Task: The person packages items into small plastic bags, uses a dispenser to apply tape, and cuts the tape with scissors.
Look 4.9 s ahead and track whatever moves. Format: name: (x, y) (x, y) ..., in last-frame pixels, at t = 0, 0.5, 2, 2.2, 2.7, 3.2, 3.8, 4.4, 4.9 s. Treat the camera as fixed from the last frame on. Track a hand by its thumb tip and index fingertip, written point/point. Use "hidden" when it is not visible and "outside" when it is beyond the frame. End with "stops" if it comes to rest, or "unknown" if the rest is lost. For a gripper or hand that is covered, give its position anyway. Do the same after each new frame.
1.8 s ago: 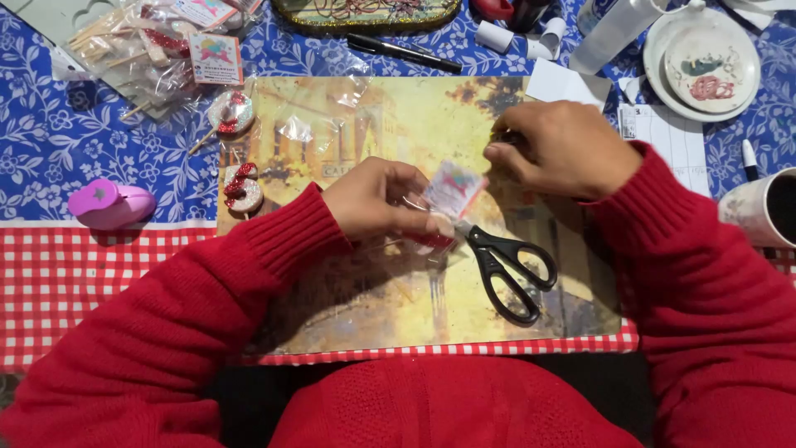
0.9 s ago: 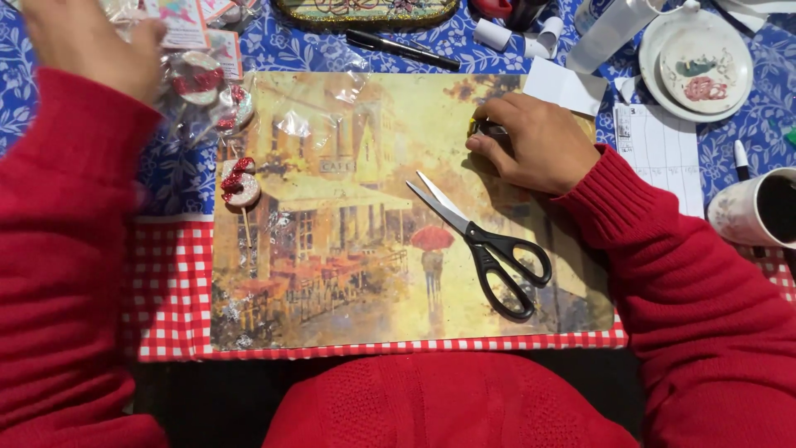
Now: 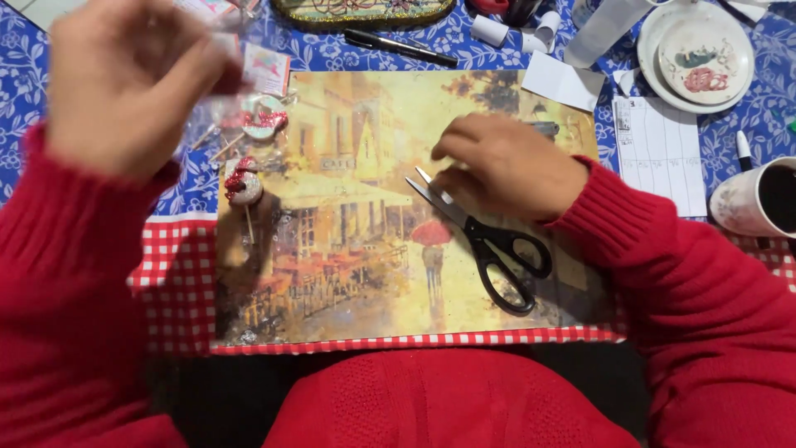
red and white glitter toppers on toothpicks: (244, 183) hidden (470, 158) (478, 153) (477, 161) (476, 166) (448, 181) (441, 192) (440, 193)
small clear plastic bag: (221, 81) hidden (414, 232) (416, 234) (410, 244) (408, 250) (417, 255) stops
left hand: (219, 47)/(215, 42) (206, 132)/(210, 150) (412, 212)/(401, 198) (411, 217)/(408, 205) (414, 223)/(396, 205) (406, 222)/(401, 215) (423, 232)/(412, 214) (432, 232)/(422, 219) (430, 225)/(413, 214)
right hand: (445, 182)/(441, 157) (234, 205)/(189, 195) (481, 173)/(449, 147) (483, 174)/(466, 130) (486, 172)/(484, 142) (481, 172)/(472, 152) (458, 189)/(458, 155) (450, 195)/(444, 169) (443, 193)/(444, 167)

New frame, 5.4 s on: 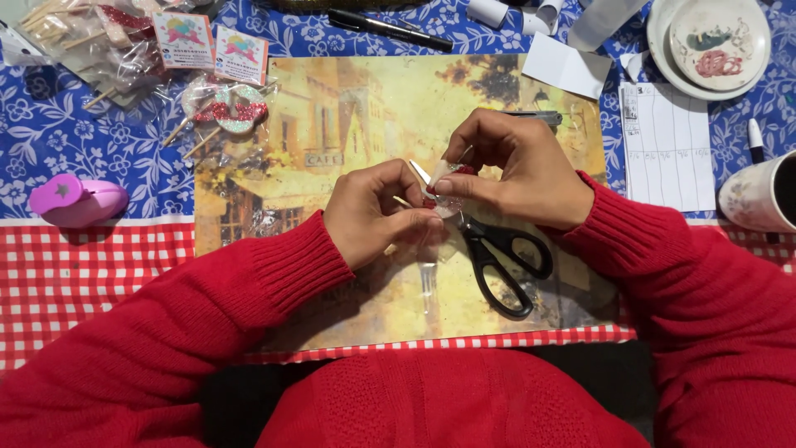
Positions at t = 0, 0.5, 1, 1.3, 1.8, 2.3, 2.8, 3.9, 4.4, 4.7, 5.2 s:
red and white glitter toppers on toothpicks: (445, 192) (432, 195) (413, 215) (415, 228) (438, 173) (436, 183) (442, 173) (445, 174) (439, 185) (439, 183) (432, 207)
small clear plastic bag: (420, 243) (416, 230) (409, 233) (409, 234) (430, 187) (432, 189) (434, 185) (436, 185) (434, 190) (432, 191) (425, 212)
left hand: (430, 212)/(420, 204) (426, 200)/(408, 195) (415, 183)/(399, 182) (416, 186)/(404, 184) (409, 226)/(415, 207) (413, 231)/(421, 202) (415, 233)/(430, 199) (413, 223)/(430, 192) (415, 216)/(426, 197) (415, 211)/(430, 199) (422, 222)/(430, 202)
right hand: (446, 186)/(450, 160) (436, 178)/(450, 163) (434, 209)/(427, 193) (429, 216)/(423, 203) (460, 148)/(460, 147) (456, 161)/(463, 159) (457, 172)/(462, 146) (460, 184)/(456, 161) (456, 181)/(458, 163) (460, 177)/(444, 163) (456, 180)/(453, 178)

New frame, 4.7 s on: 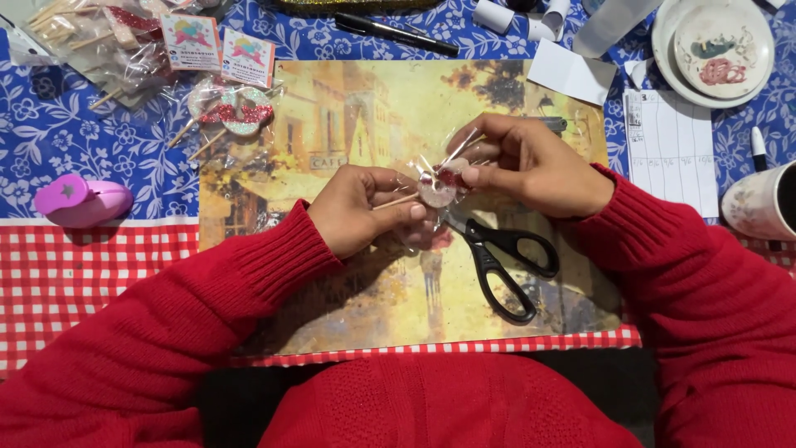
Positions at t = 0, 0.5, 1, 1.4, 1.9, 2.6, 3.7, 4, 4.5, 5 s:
red and white glitter toppers on toothpicks: (443, 183) (435, 206) (434, 217) (426, 217) (422, 222) (420, 223) (420, 205) (419, 201) (417, 201) (401, 217)
small clear plastic bag: (435, 190) (428, 211) (424, 222) (420, 226) (415, 229) (412, 230) (417, 210) (414, 207) (412, 211) (394, 228)
left hand: (418, 210)/(433, 198) (425, 221)/(434, 201) (431, 223)/(439, 205) (423, 204)/(429, 192) (418, 202)/(423, 192) (416, 192)/(419, 184) (428, 225)/(420, 179) (417, 192)/(419, 168) (412, 186)/(406, 174) (408, 182)/(409, 169)
right hand: (464, 177)/(448, 163) (460, 180)/(457, 178) (458, 194)/(463, 170) (466, 194)/(463, 180) (451, 215)/(450, 198) (452, 219)/(448, 198) (468, 181)/(463, 165) (458, 190)/(454, 166) (448, 196)/(446, 186) (441, 208)/(437, 204)

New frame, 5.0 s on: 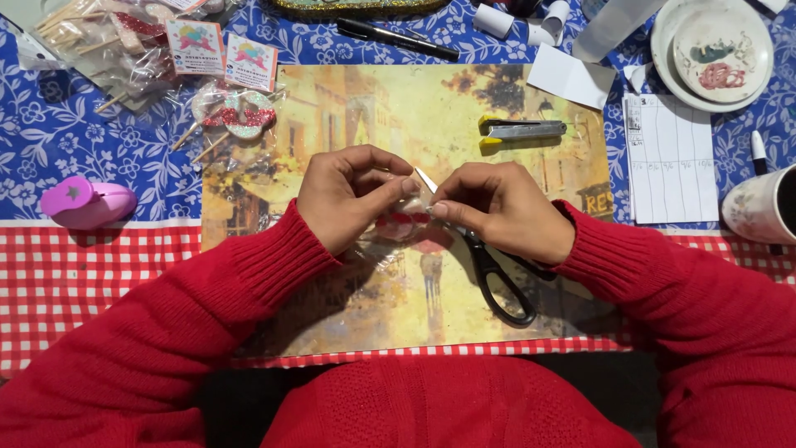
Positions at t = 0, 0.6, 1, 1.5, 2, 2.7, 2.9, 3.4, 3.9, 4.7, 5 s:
red and white glitter toppers on toothpicks: (400, 220) (401, 225) (397, 226) (399, 226) (398, 226) (401, 226) (401, 226) (401, 227) (407, 239) stops
small clear plastic bag: (393, 231) (393, 240) (389, 240) (390, 240) (388, 241) (391, 241) (391, 241) (391, 242) (398, 252) (396, 257) (398, 259)
folded white card label with unicorn print: (571, 76) (571, 76) (571, 76) (543, 77) (556, 79) (442, 173) (451, 180) (447, 164) (433, 202) (445, 214) (443, 210)
left hand: (407, 185)/(408, 173) (412, 194)/(414, 191) (408, 194)/(411, 194) (413, 196)/(414, 194) (410, 195)/(413, 192) (413, 192)/(415, 190) (413, 194)/(416, 192) (414, 195)/(415, 193) (422, 210)/(424, 210) (419, 206)/(420, 202) (419, 203)/(422, 204)
right hand: (440, 211)/(436, 207) (443, 215)/(440, 215) (560, 98)/(567, 72) (573, 100)/(563, 72) (567, 81)/(563, 53) (471, 175)/(466, 159) (461, 175)/(462, 168) (478, 179)/(451, 158) (447, 216)/(452, 198) (448, 214)/(438, 188) (443, 214)/(432, 184)

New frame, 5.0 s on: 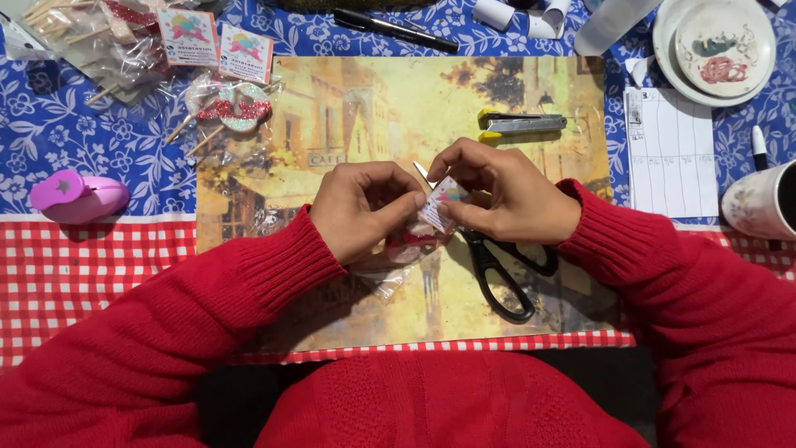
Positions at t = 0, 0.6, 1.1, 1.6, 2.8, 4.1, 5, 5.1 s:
small yellow and metal stapler: (521, 126) (521, 126) (521, 126) (521, 126) (521, 126) (484, 193) (495, 187) (495, 189)
red and white glitter toppers on toothpicks: (408, 243) (409, 246) (409, 249) (409, 248) (409, 247) hidden (393, 244) (391, 246)
folded white card label with unicorn print: (444, 205) (444, 206) (443, 207) (439, 202) (442, 200) (451, 235) (438, 210) (437, 211)
left hand: (420, 200)/(422, 201) (415, 194)/(416, 198) (422, 216)/(417, 214) (423, 217)/(421, 212) (420, 208)/(419, 209) (426, 240)/(436, 231) (412, 215)/(414, 211) (412, 217)/(413, 214)
right hand: (443, 211)/(432, 181) (435, 212)/(434, 175) (432, 213)/(431, 177) (437, 221)/(430, 181) (441, 217)/(426, 175) (480, 202)/(477, 185) (492, 191)/(462, 170) (492, 201)/(465, 172)

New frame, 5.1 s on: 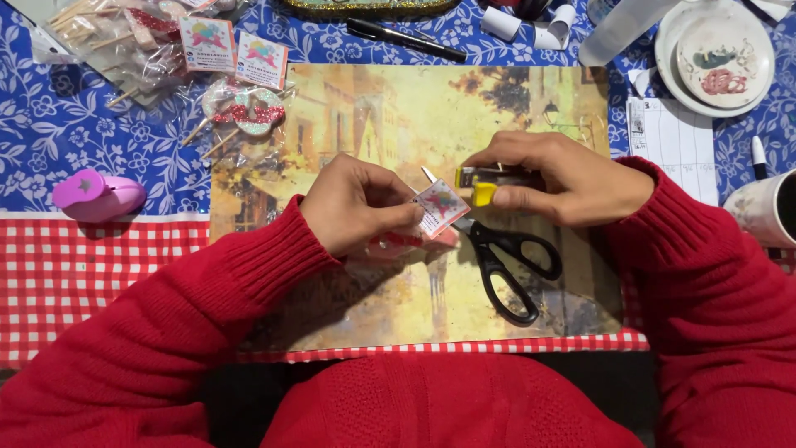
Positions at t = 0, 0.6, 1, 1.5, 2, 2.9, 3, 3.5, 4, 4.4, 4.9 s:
small yellow and metal stapler: (498, 184) (486, 220) (477, 222) (472, 219) (471, 212) (484, 216) (498, 205) (502, 161) (498, 166) (499, 150) (492, 144)
red and white glitter toppers on toothpicks: (393, 243) hidden hidden hidden hidden hidden (400, 230) (407, 221) (407, 221) (409, 217) hidden
small clear plastic bag: (388, 248) (422, 236) hidden hidden hidden (410, 234) (395, 234) (400, 226) (402, 225) (405, 223) hidden
folded white card label with unicorn print: (439, 208) (459, 203) (463, 204) (462, 206) (464, 200) (458, 201) (454, 196) (464, 199) (461, 204) (461, 199) (480, 200)
left hand: (414, 213)/(415, 211) (436, 204)/(437, 197) (440, 200)/(440, 195) (443, 207)/(443, 201) (441, 200)/(442, 193) (435, 200)/(437, 189) (431, 197)/(434, 187) (437, 191)/(438, 188) (440, 183)/(438, 186) (434, 182)/(436, 180) (451, 215)/(466, 185)
right hand: (494, 197)/(467, 168) (472, 255)/(455, 202) (465, 259)/(458, 206) (461, 253)/(461, 211) (454, 241)/(456, 206) (466, 250)/(448, 180) (485, 241)/(463, 168) (498, 190)/(491, 180) (486, 192)/(478, 176) (495, 158)/(497, 139) (497, 140)/(487, 144)

